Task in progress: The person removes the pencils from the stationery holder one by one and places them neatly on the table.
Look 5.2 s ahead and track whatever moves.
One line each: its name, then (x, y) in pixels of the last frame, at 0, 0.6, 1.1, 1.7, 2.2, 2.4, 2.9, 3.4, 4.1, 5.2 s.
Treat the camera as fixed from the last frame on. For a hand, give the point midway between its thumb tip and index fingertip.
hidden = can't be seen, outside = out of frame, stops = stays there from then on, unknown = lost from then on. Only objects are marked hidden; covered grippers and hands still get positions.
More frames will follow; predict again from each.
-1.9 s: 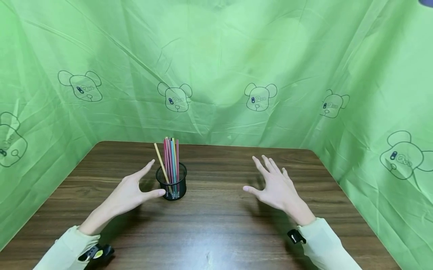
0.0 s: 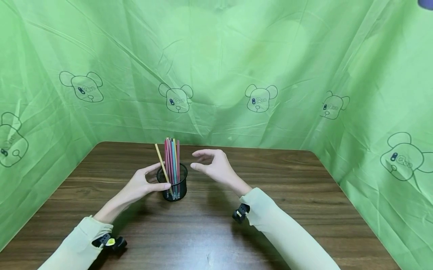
red pencil with white eraser: (179, 168) (179, 168) (179, 168) (178, 169) (178, 169) (178, 169) (182, 159) (184, 150) (202, 140) (207, 174)
right hand: (189, 161) (179, 161) (174, 163) (172, 164) (171, 166) (171, 167) (176, 157) (179, 145) (197, 134) (202, 168)

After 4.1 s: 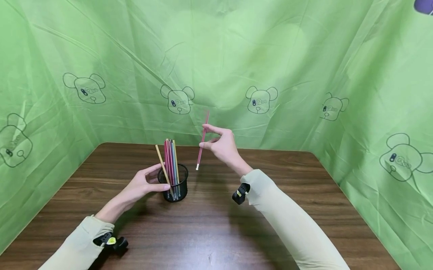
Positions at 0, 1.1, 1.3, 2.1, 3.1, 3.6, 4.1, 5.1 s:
red pencil with white eraser: (203, 141) (208, 174) (207, 177) (206, 181) (205, 181) stops
right hand: (199, 135) (204, 169) (203, 171) (202, 176) (200, 177) (199, 180) stops

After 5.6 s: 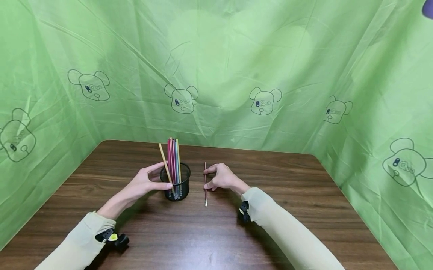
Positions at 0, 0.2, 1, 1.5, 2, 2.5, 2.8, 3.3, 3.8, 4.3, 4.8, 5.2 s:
yellow pencil with white eraser: (179, 167) (179, 167) (179, 167) (179, 167) (179, 167) (179, 167) (178, 167) (178, 168) (180, 168) (183, 162) (188, 153) (192, 148)
right hand: (202, 181) (204, 180) (208, 170) (196, 166) (182, 163) (175, 163) (174, 164) (172, 165) (173, 165) (176, 158) (183, 148) (188, 141)

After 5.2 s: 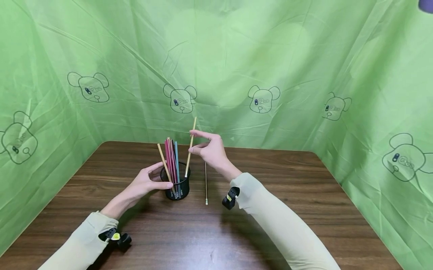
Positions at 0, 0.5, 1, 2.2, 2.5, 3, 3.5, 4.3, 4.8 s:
yellow pencil with white eraser: (191, 147) (198, 144) (211, 151) (216, 178) (215, 179) (214, 180) stops
right hand: (187, 140) (196, 135) (208, 143) (213, 171) (212, 172) (211, 174) (210, 175) stops

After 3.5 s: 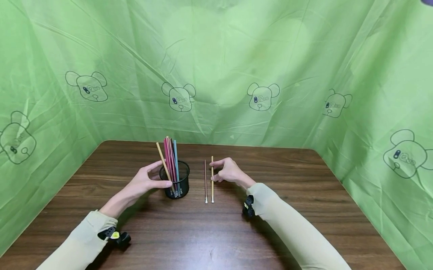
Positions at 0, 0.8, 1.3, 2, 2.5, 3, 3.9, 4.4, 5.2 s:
right hand: (209, 173) (208, 175) (208, 175) (208, 175) (210, 173) (210, 169) (196, 163) (187, 161) (177, 162)

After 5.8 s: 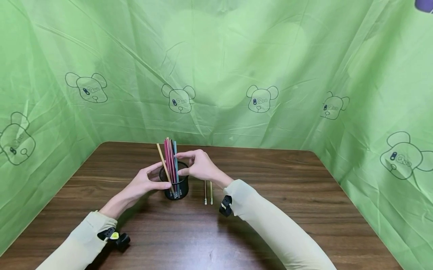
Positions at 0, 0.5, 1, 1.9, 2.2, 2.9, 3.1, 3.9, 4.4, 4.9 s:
light blue pencil: (177, 168) (178, 168) (180, 164) (189, 148) (192, 141) (204, 141) (209, 145) (219, 168) (219, 176) (218, 179)
right hand: (173, 165) (172, 165) (174, 160) (185, 141) (188, 134) (201, 133) (205, 137) (216, 161) (215, 170) (215, 173)

